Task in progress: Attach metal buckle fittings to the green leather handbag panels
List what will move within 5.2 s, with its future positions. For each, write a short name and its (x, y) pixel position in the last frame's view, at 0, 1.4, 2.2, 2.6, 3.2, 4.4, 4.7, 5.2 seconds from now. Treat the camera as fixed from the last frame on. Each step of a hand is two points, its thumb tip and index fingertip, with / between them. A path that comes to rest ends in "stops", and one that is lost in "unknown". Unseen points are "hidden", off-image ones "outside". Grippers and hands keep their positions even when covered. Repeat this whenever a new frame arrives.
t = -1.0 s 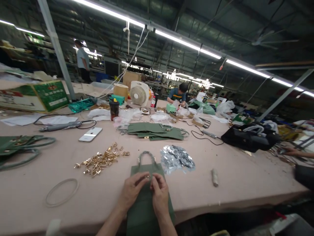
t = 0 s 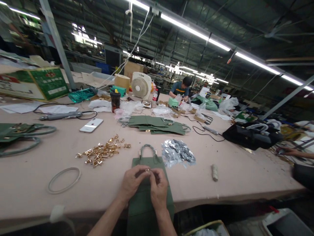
green leather handbag panel: (146, 199) (146, 199) (146, 199) (148, 194) (150, 184) (149, 182) stops
gold buckle fitting: (148, 170) (151, 175) (153, 177) (156, 159) (161, 157) (155, 158) stops
left hand: (148, 172)/(149, 169) (150, 176)/(152, 173) (148, 179)/(151, 168) (137, 165)/(130, 153) (147, 156)/(150, 158) stops
right hand: (152, 173)/(150, 173) (155, 169)/(153, 175) (152, 181)/(153, 176) (155, 162)/(157, 158) (161, 159)/(161, 155) (158, 160)/(155, 157) (158, 160)/(154, 157) (158, 160)/(154, 155)

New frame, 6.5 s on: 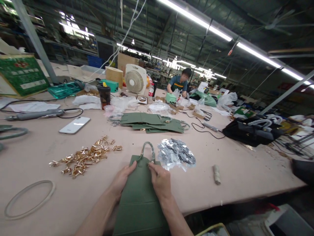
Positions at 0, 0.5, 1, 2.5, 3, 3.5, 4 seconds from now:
green leather handbag panel: (140, 195) (139, 197) (139, 198) (137, 194) (140, 186) (138, 199) (130, 202)
gold buckle fitting: (149, 164) (148, 163) (147, 164) (146, 164) (146, 166) (142, 168) (137, 172)
left hand: (139, 163)/(143, 164) (139, 163)/(143, 164) (139, 163)/(143, 165) (138, 163)/(144, 164) (138, 166)/(134, 157) (126, 163)/(129, 165) (122, 167)/(125, 169)
right hand: (152, 168)/(147, 164) (150, 167)/(146, 164) (148, 169)/(144, 166) (153, 182)/(144, 164) (149, 181)/(143, 168) (161, 173)/(155, 167) (135, 155)/(133, 151)

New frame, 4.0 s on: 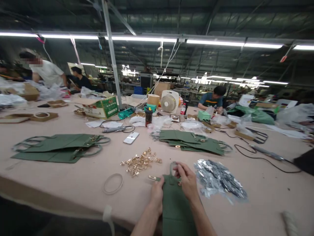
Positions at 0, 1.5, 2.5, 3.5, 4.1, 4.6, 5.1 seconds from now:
green leather handbag panel: (176, 210) (179, 221) (179, 220) (179, 214) (170, 199) (172, 211) (185, 226)
gold buckle fitting: hidden (175, 180) (174, 183) (170, 180) (165, 180) (166, 180) (172, 183)
gold buckle fitting: hidden hidden hidden hidden hidden (164, 156) (204, 190)
left hand: (166, 176)/(168, 179) (166, 177)/(167, 173) (166, 178)/(168, 172) (166, 178)/(168, 173) (155, 174)/(159, 170) (156, 173)/(161, 171) (165, 178)/(163, 172)
right hand: (179, 167)/(176, 164) (177, 176)/(176, 171) (175, 182)/(175, 182) (172, 184)/(170, 181) (159, 157)/(158, 161) (162, 158)/(163, 157) (205, 190)/(204, 191)

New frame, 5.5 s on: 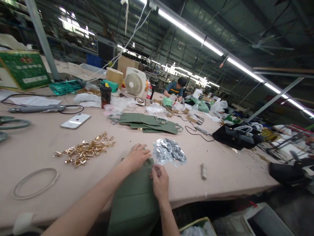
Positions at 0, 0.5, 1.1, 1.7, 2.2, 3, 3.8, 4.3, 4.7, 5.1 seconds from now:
green leather handbag panel: (135, 195) (136, 194) (137, 194) (137, 193) (136, 193) (140, 190) (210, 207) (170, 208) (163, 210) (148, 204)
left hand: (143, 160)/(152, 159) (162, 161)/(159, 161) (146, 170)/(144, 158) (147, 171)/(145, 159) (147, 171)/(145, 160) (152, 168)/(146, 164) (205, 226)/(192, 185) (158, 179)/(155, 172) (143, 181)/(145, 179) (132, 173)/(132, 169)
right hand: (153, 168)/(153, 167) (151, 170)/(149, 168) (155, 163)/(154, 163) (153, 164)/(152, 163) (153, 163)/(152, 162) (157, 168)/(160, 164) (223, 216)/(228, 212) (184, 218)/(201, 188) (185, 176)/(173, 181) (162, 173)/(162, 161)

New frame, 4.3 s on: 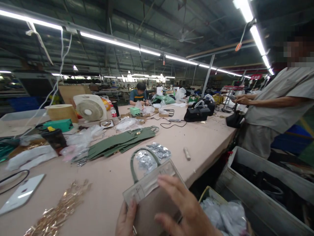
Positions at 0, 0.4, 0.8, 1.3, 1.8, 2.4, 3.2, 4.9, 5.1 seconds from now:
green leather handbag panel: (156, 210) (155, 215) (143, 221) (142, 218) (142, 221) (139, 221) (133, 228) (135, 209) (133, 209)
left hand: (134, 195)/(135, 188) (128, 205)/(133, 199) (115, 205)/(117, 200) (118, 213)/(125, 197) (124, 209)/(130, 194) (128, 197)/(127, 186) (119, 202)/(118, 198) (125, 195)/(125, 195) (123, 195)/(124, 195)
right hand: (158, 212)/(157, 181) (162, 173)/(156, 183) (144, 184)/(143, 172) (144, 184)/(150, 165) (136, 194)/(127, 192) (134, 193)/(125, 193) (129, 200)/(117, 201) (134, 197)/(128, 192) (133, 197)/(127, 191)

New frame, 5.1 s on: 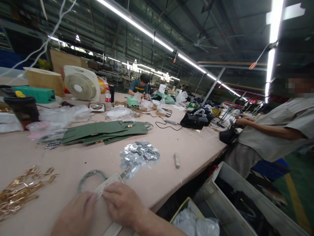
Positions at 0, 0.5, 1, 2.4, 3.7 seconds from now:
green leather handbag panel: (102, 220) (114, 212) (111, 229) (120, 227) (127, 213)
small silver backing plate: hidden hidden (147, 155) (120, 175) (120, 181)
right hand: (106, 204)/(100, 196) (129, 179)/(127, 171) (147, 156)/(147, 155) (123, 173)/(122, 171) (148, 161)/(146, 159)

